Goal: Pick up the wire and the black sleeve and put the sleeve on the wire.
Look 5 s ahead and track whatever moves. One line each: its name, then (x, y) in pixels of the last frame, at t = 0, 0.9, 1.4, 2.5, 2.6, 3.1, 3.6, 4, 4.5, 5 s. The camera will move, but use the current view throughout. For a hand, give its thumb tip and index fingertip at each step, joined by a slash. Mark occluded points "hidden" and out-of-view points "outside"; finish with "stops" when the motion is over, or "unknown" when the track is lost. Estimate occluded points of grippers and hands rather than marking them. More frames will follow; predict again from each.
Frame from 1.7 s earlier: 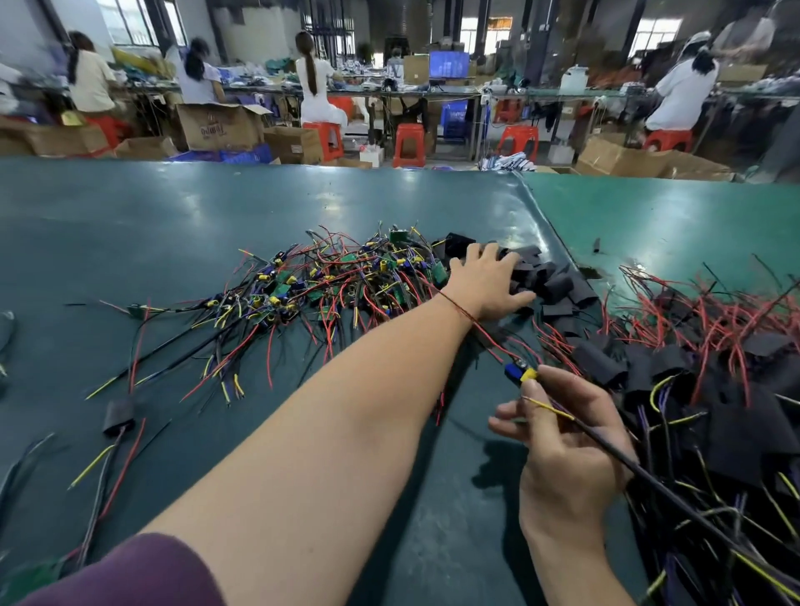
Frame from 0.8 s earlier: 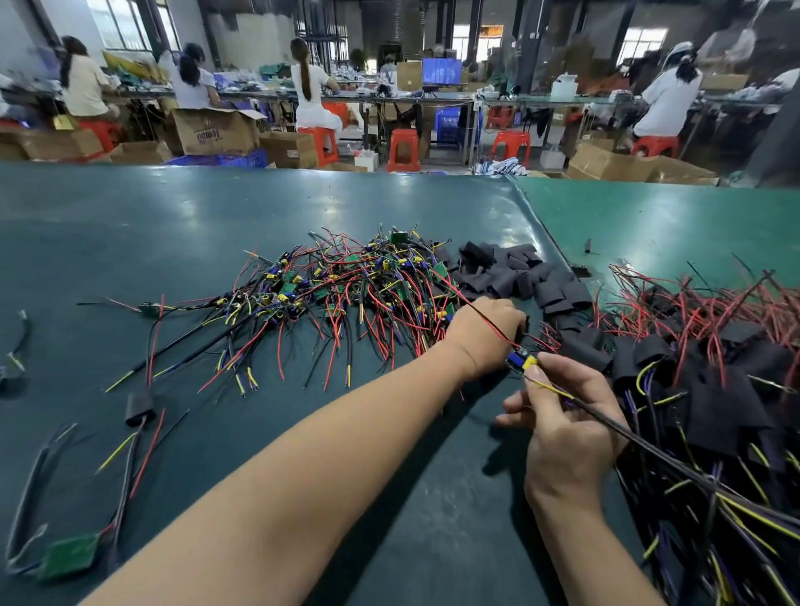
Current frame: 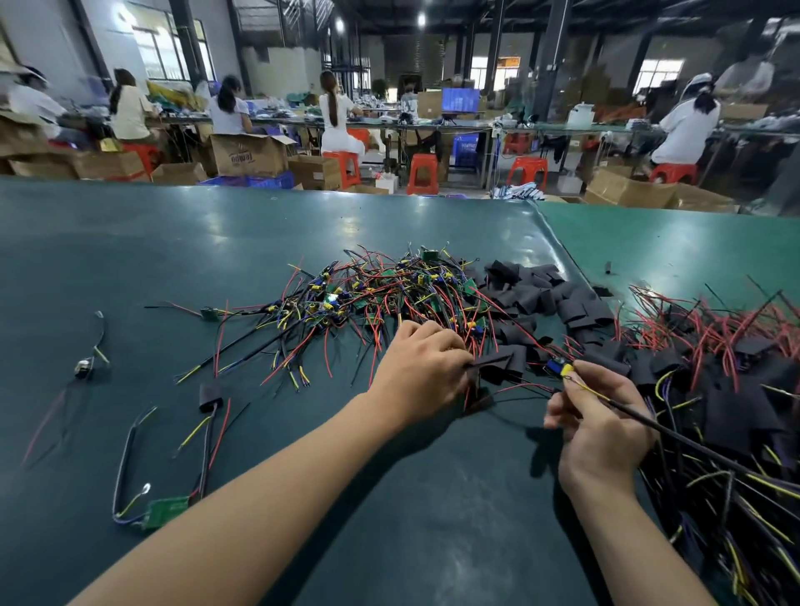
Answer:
wire harness with small circuit board: (561, 369) (538, 383) (522, 386) (519, 387) (518, 386) (508, 392) (470, 396) (471, 399) (479, 399) (477, 391)
black sleeve: (481, 365) (420, 401) (391, 360) (390, 365) (390, 366) (401, 378) (440, 397) (450, 399) (462, 399) (460, 391)
left hand: (471, 369)/(468, 367) (434, 411)/(432, 386) (403, 371)/(384, 343) (405, 373)/(387, 343) (406, 374)/(389, 345) (417, 391)/(407, 355) (452, 411)/(451, 373) (463, 410)/(461, 379) (473, 407)/(468, 375) (472, 402)/(462, 362)
right hand: (565, 377)/(574, 368) (539, 367)/(540, 365) (517, 382)/(524, 376) (509, 385)/(516, 377) (510, 386)/(515, 377) (498, 387)/(503, 375) (481, 399)/(479, 384) (480, 397)/(478, 390) (490, 388)/(481, 385) (489, 384)/(488, 386)

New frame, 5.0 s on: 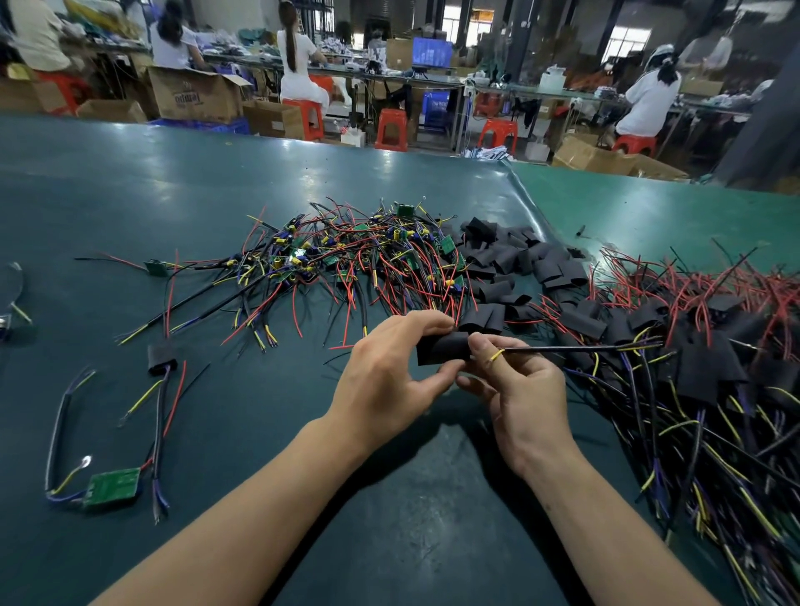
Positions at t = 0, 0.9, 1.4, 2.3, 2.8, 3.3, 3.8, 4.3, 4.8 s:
wire harness with small circuit board: (465, 346) (671, 315) stops
black sleeve: (444, 347) (664, 305) stops
wire harness with small circuit board: hidden hidden hidden (438, 342) (539, 328) (526, 324) (513, 322) (505, 327) (519, 327)
black sleeve: (443, 333) (443, 333) (443, 333) (443, 333) (446, 334) (449, 335) (432, 370) (424, 373) (404, 336)
left hand: (457, 358)/(448, 317) (418, 339)/(416, 323) (344, 318)/(327, 318) (437, 346)/(439, 351) (473, 388)/(451, 322) (482, 392)/(465, 338) (438, 382)/(410, 388) (434, 384)/(423, 377) (408, 346)/(404, 318)
right hand: (475, 339)/(473, 342) (552, 322)/(553, 315) (499, 340)/(492, 332) (457, 361)/(471, 305) (568, 316)/(564, 278) (531, 320)/(562, 317) (513, 332)/(529, 310) (514, 331)/(513, 312) (517, 332)/(522, 308)

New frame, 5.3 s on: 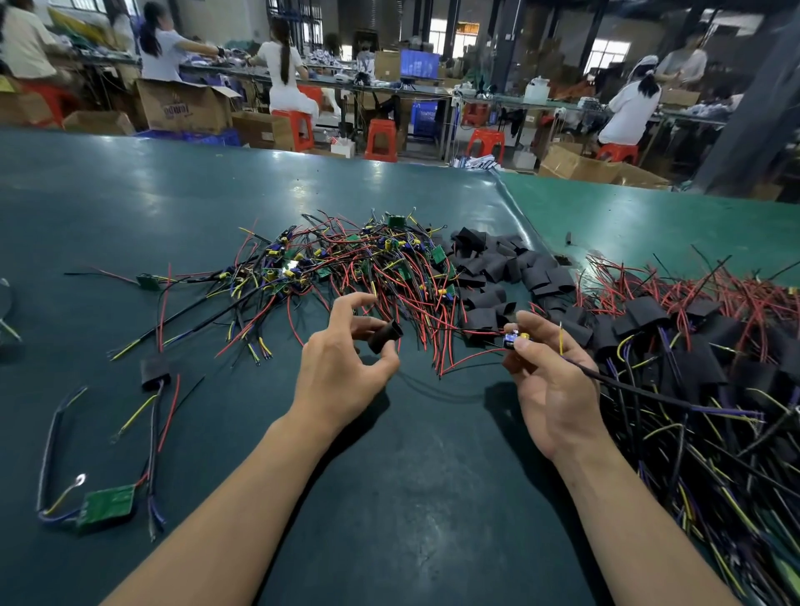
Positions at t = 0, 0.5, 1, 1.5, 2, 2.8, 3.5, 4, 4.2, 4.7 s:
wire harness with small circuit board: (515, 340) (511, 345) (506, 355) (499, 335) (453, 359) (450, 361) (452, 361) (451, 363) (452, 362) (456, 354)
black sleeve: (385, 336) (379, 330) (378, 329) (412, 361) (422, 362) (424, 367) (427, 363) (431, 362) (434, 364) (437, 356)
left hand: (394, 343)/(376, 299) (384, 337)/(366, 296) (389, 338)/(372, 295) (417, 372)/(419, 333) (429, 375)/(438, 337) (433, 377)/(436, 344) (433, 383)/(431, 332) (437, 376)/(438, 340) (441, 374)/(445, 338) (442, 368)/(443, 334)
right hand: (513, 342)/(515, 315) (509, 347)/(510, 322) (502, 356)/(501, 330) (498, 342)/(507, 325) (463, 365)/(462, 344) (452, 371)/(463, 362) (452, 370)/(465, 360) (452, 373)/(456, 357) (452, 368)/(455, 353) (457, 360)/(462, 345)

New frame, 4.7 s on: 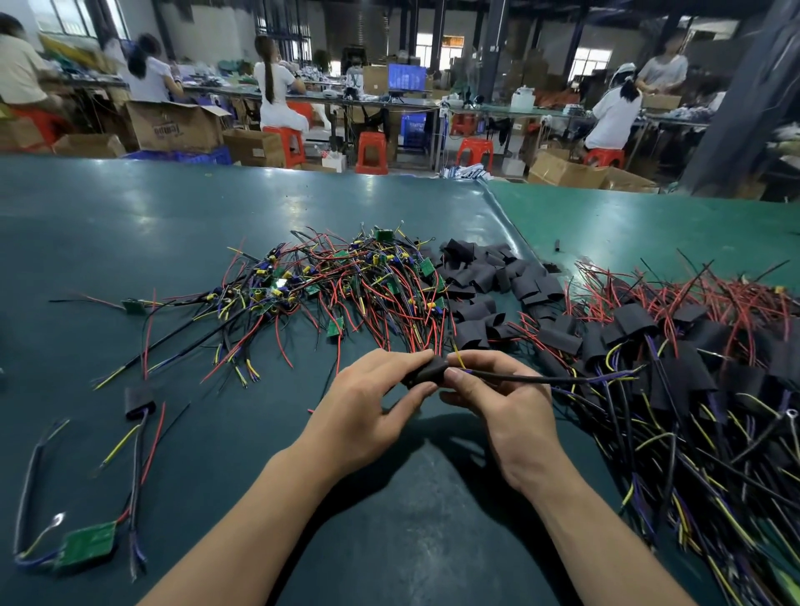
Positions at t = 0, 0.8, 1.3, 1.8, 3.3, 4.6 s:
wire harness with small circuit board: (442, 370) (454, 364) (452, 363) (458, 374) hidden hidden
black sleeve: (425, 372) (436, 367) (442, 360) (448, 369) hidden hidden
wire harness with small circuit board: (334, 327) (334, 327) (334, 327) (334, 327) (349, 337) (509, 340)
left hand: (429, 385)/(430, 350) (431, 385)/(430, 351) (417, 365)/(411, 337) (424, 374)/(431, 352) (347, 349)/(358, 326) (289, 354)/(270, 343)
right hand: (444, 375)/(448, 361) (461, 364)/(469, 361) (449, 359)/(444, 385) (437, 368)/(427, 389) (451, 372)/(443, 379) (495, 339)/(462, 365)

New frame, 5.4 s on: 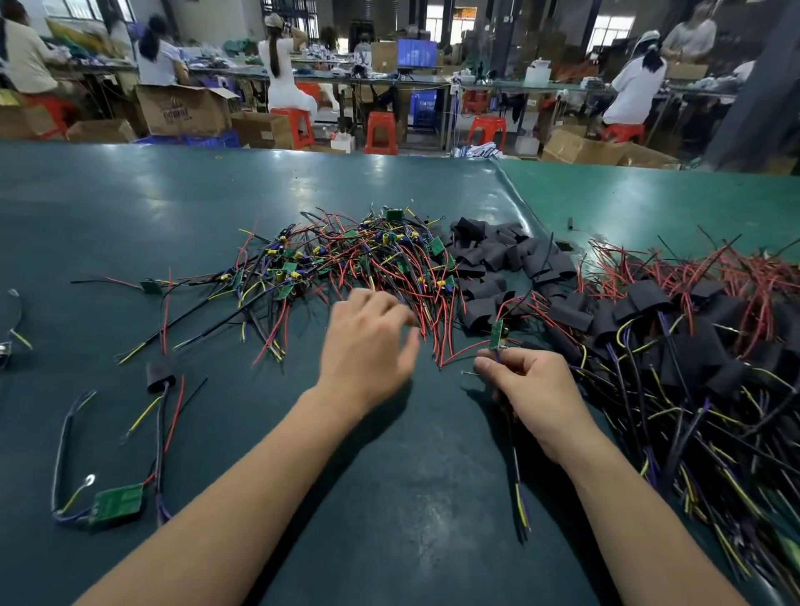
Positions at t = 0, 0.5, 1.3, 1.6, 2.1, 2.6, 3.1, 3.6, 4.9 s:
wire harness with small circuit board: (498, 335) (498, 330) (524, 310) (543, 306) (541, 326) (552, 327) (560, 334) (537, 340) (438, 365)
black sleeve: (479, 314) (473, 321) (369, 324) (377, 347) (386, 363) (384, 367) (393, 373) (388, 356) (412, 373)
left hand: (413, 328)/(408, 322) (460, 323)/(477, 306) (370, 340)/(371, 301) (380, 366)/(384, 328) (387, 380)/(396, 344) (390, 380)/(397, 345) (400, 387)/(405, 350) (397, 369)/(394, 335) (415, 385)/(426, 351)
right hand: (474, 360)/(470, 361) (487, 346)/(497, 318) (514, 331)/(515, 297) (535, 311)/(528, 306) (548, 303)/(560, 308) (516, 323)/(534, 314) (530, 323)/(536, 315) (500, 333)/(510, 327) (447, 371)/(442, 351)

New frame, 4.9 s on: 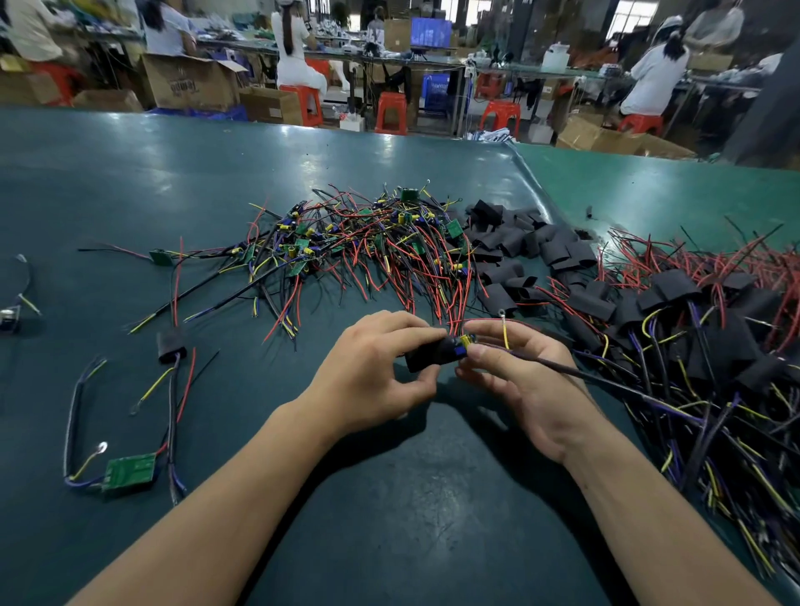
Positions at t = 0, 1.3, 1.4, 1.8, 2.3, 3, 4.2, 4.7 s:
wire harness with small circuit board: (460, 346) (461, 339) (459, 343) (453, 345) (683, 297) (760, 329) stops
black sleeve: (431, 354) (439, 345) (437, 348) (436, 347) (675, 277) (760, 310) stops
wire harness with small circuit board: hidden hidden hidden hidden hidden (290, 277) (397, 356) (419, 386)
left hand: (433, 366)/(445, 332) (437, 358)/(435, 332) (438, 358)/(434, 335) (442, 360)/(440, 338) (402, 314)/(395, 302) (271, 309)/(268, 297) (495, 383)/(517, 369) (398, 294)/(404, 282)
right hand: (467, 353)/(462, 333) (465, 330)/(459, 333) (464, 335)/(459, 337) (450, 339)/(464, 327) (638, 267)/(606, 286) (487, 323)/(492, 359) (446, 384)/(428, 314) (436, 430)/(418, 378)

